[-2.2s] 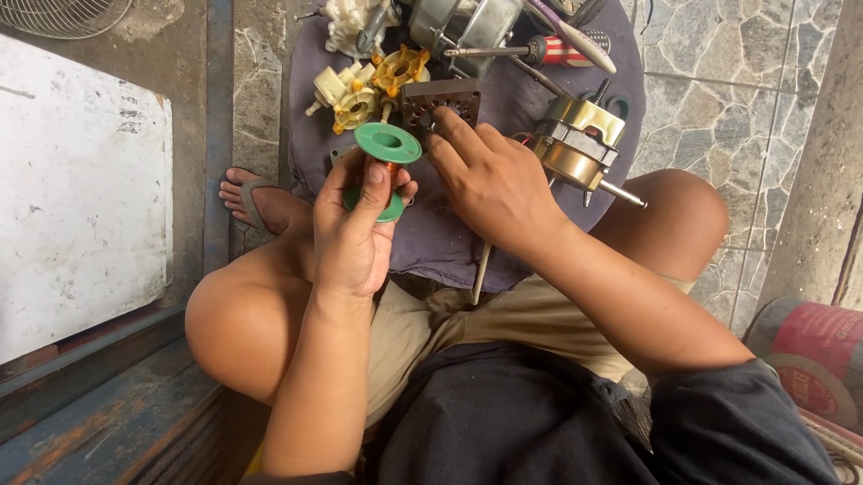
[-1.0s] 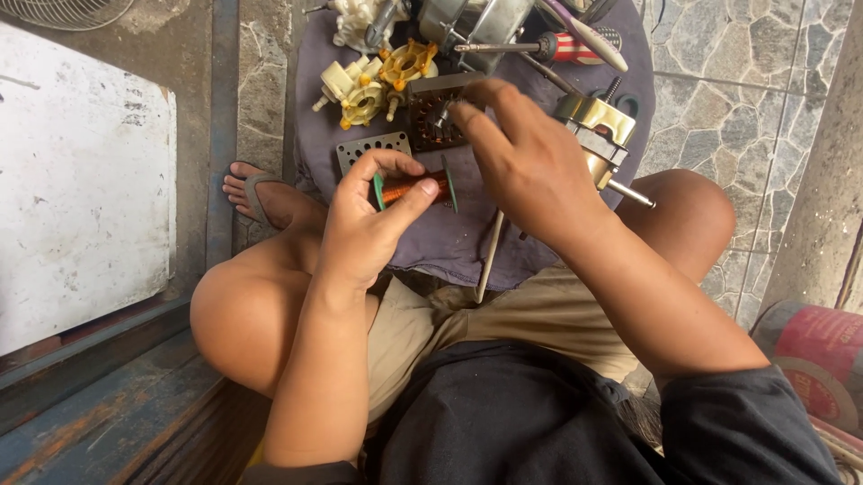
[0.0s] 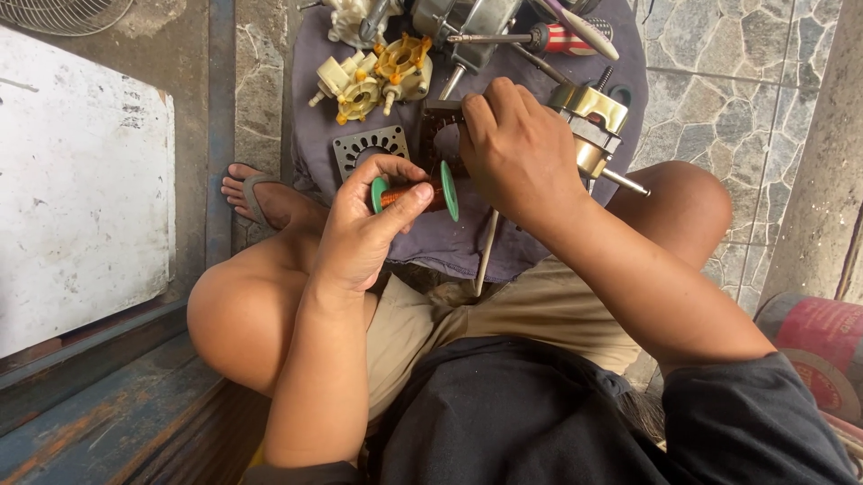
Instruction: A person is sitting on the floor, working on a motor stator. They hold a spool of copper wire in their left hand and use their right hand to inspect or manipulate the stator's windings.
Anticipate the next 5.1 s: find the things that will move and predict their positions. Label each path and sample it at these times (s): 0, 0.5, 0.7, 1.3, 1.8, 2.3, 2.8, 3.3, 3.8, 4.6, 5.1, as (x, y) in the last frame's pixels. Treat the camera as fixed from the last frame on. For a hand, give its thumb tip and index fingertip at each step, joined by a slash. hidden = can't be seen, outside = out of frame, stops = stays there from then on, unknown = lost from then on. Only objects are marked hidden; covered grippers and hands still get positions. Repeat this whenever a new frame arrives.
green spool of copper wire: (414, 194) (414, 195) (416, 196) (414, 196) (407, 206) (419, 207) (414, 209) (410, 212) (387, 205) (360, 178) (376, 167)
left hand: (424, 196)/(418, 181) (425, 199)/(420, 182) (425, 199)/(420, 182) (423, 199)/(418, 182) (412, 189)/(412, 179) (441, 207)/(425, 191) (428, 216)/(420, 199) (416, 219)/(413, 197) (375, 202)/(380, 182) (342, 173)/(342, 153) (402, 164)/(382, 163)
right hand: (475, 114)/(481, 116) (470, 123)/(479, 117) (467, 124)/(473, 117) (464, 141)/(464, 97) (453, 174)/(428, 142) (458, 165)/(443, 166) (461, 168)/(450, 165) (451, 165)/(440, 150) (448, 194)/(451, 195) (451, 184)/(462, 184) (447, 191)/(433, 189)

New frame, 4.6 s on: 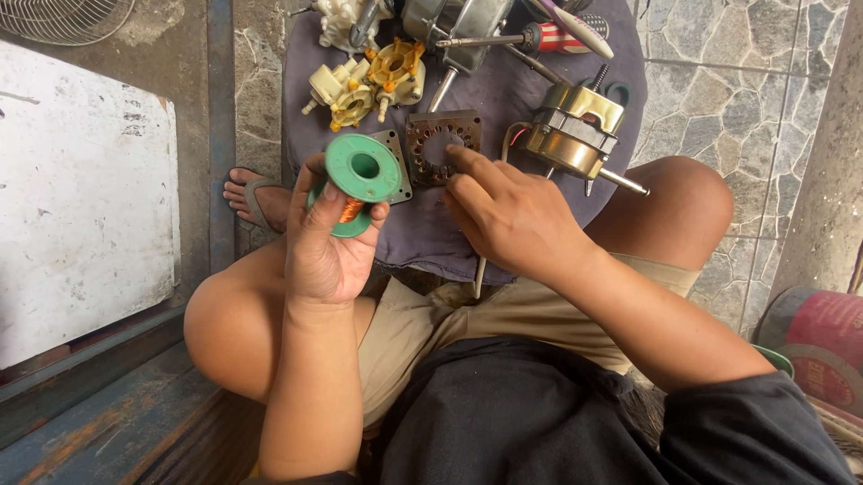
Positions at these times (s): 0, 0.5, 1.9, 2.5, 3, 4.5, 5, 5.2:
green spool of copper wire: (353, 186) (369, 175) (371, 179) (412, 223) (408, 202) (378, 194) (403, 191) (403, 183)
left hand: (335, 182)/(335, 161) (396, 171)/(375, 171) (365, 176)/(356, 157) (434, 224)/(422, 212) (417, 204)/(414, 175) (408, 184)/(395, 176) (413, 192)/(410, 169) (416, 172)/(411, 155)
right hand: (447, 190)/(458, 190) (442, 197)/(428, 196) (443, 194)/(438, 189) (429, 174)/(423, 173) (450, 171)/(438, 160) (452, 192)/(442, 193) (457, 175)/(443, 162) (454, 183)/(443, 170)

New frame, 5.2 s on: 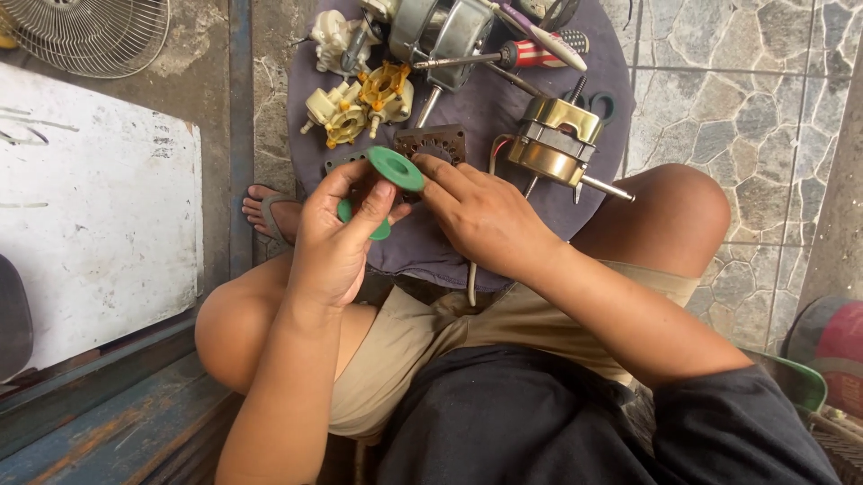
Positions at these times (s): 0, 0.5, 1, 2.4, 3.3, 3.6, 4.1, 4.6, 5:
green spool of copper wire: (380, 193) (377, 197) (360, 195) (305, 183) (283, 189) (287, 195) (379, 227) (331, 195) (328, 189)
left hand: (391, 182)/(388, 167) (375, 185)/(381, 175) (354, 184)/(362, 172) (300, 171)/(301, 156) (290, 179)/(258, 175) (292, 182)/(260, 179) (402, 221)/(392, 226) (313, 192)/(340, 175) (333, 180)/(332, 157)
right hand: (428, 191)/(419, 180) (424, 184)/(411, 163) (414, 195)/(417, 183) (420, 222)/(425, 217) (434, 201)/(439, 200) (429, 198)/(441, 196) (423, 173)/(427, 170) (429, 202)/(416, 194) (426, 208)/(426, 193)

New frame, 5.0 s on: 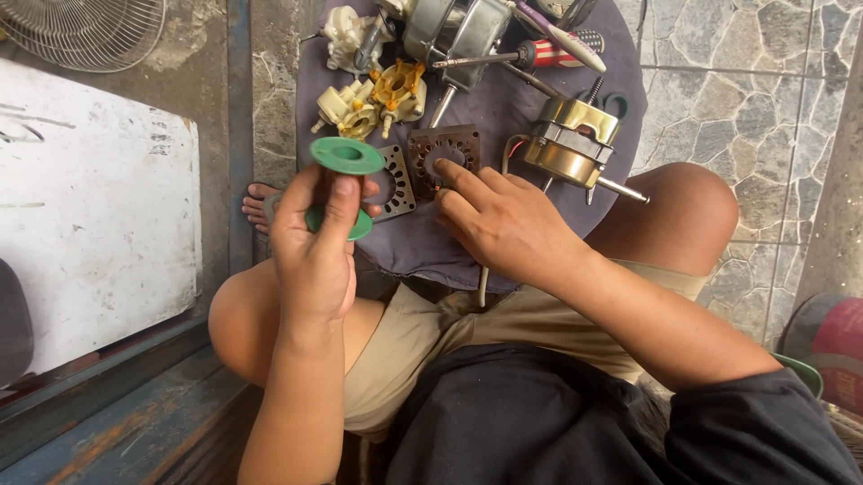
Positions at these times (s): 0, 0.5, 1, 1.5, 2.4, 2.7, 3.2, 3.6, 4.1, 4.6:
green spool of copper wire: (343, 189) (350, 195) (413, 247) (384, 206) (357, 206) (344, 190) (394, 226) (376, 201) (367, 195) (414, 237)
left hand: (349, 180)/(347, 155) (357, 190)/(349, 153) (397, 213)/(413, 223) (389, 204)/(387, 182) (370, 203)/(355, 171) (368, 190)/(328, 176) (375, 217)/(379, 204) (382, 199)/(368, 182) (386, 195)/(358, 168) (411, 221)/(404, 216)
right hand: (440, 208)/(441, 193) (457, 204)/(458, 199) (449, 185)/(447, 174) (448, 200)/(441, 173) (452, 189)/(445, 173) (458, 224)/(460, 222) (450, 195)/(455, 191) (445, 206)/(447, 190) (449, 215)/(449, 212) (444, 191)/(438, 187)

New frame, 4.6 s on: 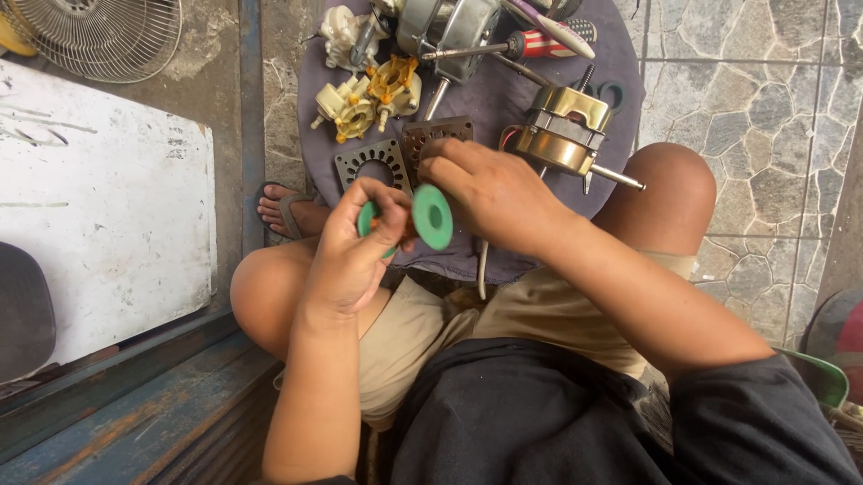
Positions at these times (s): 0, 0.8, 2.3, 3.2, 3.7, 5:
green spool of copper wire: (405, 222) (379, 198) (378, 195) (365, 192) (361, 190) (382, 198)
left hand: (400, 206)/(395, 203) (371, 194)/(377, 174) (367, 189)/(379, 172) (358, 180)/(358, 166) (351, 176)/(354, 162) (345, 183)/(373, 181)
right hand: (433, 177)/(427, 174) (446, 194)/(441, 188) (428, 183)/(424, 170) (434, 177)/(439, 174) (438, 182)/(439, 177) (439, 188)/(427, 179)

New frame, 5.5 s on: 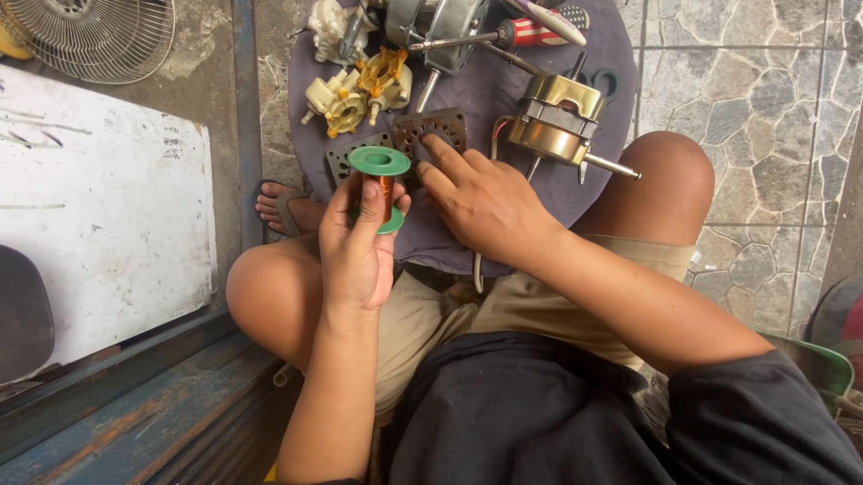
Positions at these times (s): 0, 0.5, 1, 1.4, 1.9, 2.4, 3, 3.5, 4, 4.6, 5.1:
green spool of copper wire: (378, 190) (348, 185) (346, 186) (407, 227) (365, 192) (351, 200) (347, 212) (359, 212) (367, 213) (393, 215) (386, 183)
left hand: (372, 182)/(376, 167) (337, 173)/(342, 161) (354, 177)/(316, 169) (392, 207)/(397, 205) (369, 181)/(371, 171) (356, 200)/(361, 177) (359, 215)/(359, 186) (370, 215)/(368, 183) (377, 217)/(374, 186) (406, 221)/(393, 192) (407, 178)/(388, 169)
right hand: (433, 186)/(422, 163) (420, 200)/(415, 185) (434, 183)/(433, 179) (421, 160)/(424, 161) (426, 190)/(419, 171) (421, 134)/(416, 117) (447, 145)/(449, 116) (459, 140)/(466, 113) (463, 165)/(454, 114) (446, 194)/(436, 171) (448, 179)/(436, 176)

